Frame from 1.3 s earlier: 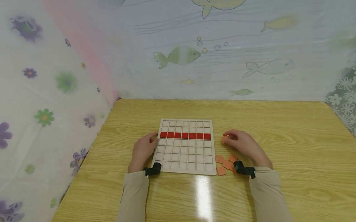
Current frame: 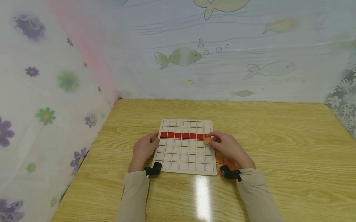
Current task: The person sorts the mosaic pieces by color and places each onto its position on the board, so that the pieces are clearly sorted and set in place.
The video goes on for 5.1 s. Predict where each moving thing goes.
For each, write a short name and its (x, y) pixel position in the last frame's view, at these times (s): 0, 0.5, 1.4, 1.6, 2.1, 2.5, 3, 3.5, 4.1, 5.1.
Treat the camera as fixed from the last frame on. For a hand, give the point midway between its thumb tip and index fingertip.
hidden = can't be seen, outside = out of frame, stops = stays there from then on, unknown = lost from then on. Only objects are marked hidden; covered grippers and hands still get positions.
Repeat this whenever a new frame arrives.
orange square mosaic tile: (207, 141) (201, 141) (190, 144) (189, 145) (186, 145) (184, 144) (181, 143) (177, 142) (172, 141) (165, 141)
right hand: (205, 140) (199, 141) (189, 144) (188, 145) (185, 145) (183, 144) (180, 143) (175, 141) (170, 140) (164, 141)

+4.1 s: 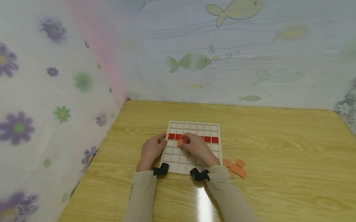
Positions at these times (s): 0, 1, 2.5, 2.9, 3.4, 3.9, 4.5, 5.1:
orange square mosaic tile: (180, 142) (173, 143) (172, 143) stops

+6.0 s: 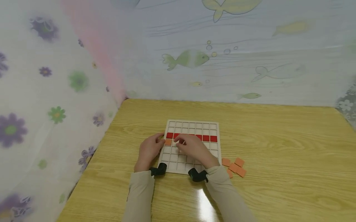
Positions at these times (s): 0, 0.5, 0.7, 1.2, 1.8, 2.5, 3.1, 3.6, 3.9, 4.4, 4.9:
right hand: (174, 144) (187, 146) (193, 146) (201, 148) (217, 150) (229, 153) (234, 157) (236, 162) (236, 161) (236, 159) (235, 157)

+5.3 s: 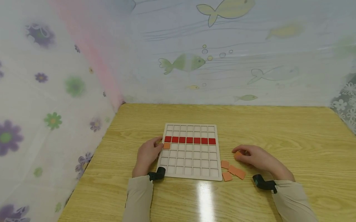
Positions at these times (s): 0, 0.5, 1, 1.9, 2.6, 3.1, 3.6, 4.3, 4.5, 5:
orange square mosaic tile: (238, 155) (236, 154) (233, 152) (222, 148) (212, 151) (209, 152) (204, 152) (200, 149) (198, 149) (195, 149)
right hand: (232, 155) (231, 154) (229, 152) (219, 149) (210, 151) (206, 153) (201, 153) (197, 150) (196, 150) (192, 150)

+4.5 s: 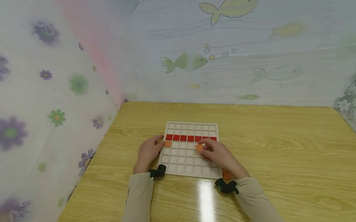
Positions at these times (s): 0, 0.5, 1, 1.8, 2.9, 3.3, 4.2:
orange square mosaic tile: (199, 148) (196, 148) (189, 149) (185, 146) (179, 144) stops
right hand: (197, 149) (193, 149) (187, 150) (183, 146) (178, 144) stops

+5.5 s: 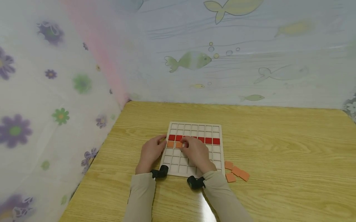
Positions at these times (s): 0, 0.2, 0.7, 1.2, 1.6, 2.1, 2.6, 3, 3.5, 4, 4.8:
right hand: (179, 145) (179, 145) (178, 146) (179, 145) (179, 145) (179, 146) (177, 149) (177, 153) (176, 159) (182, 161) (209, 163)

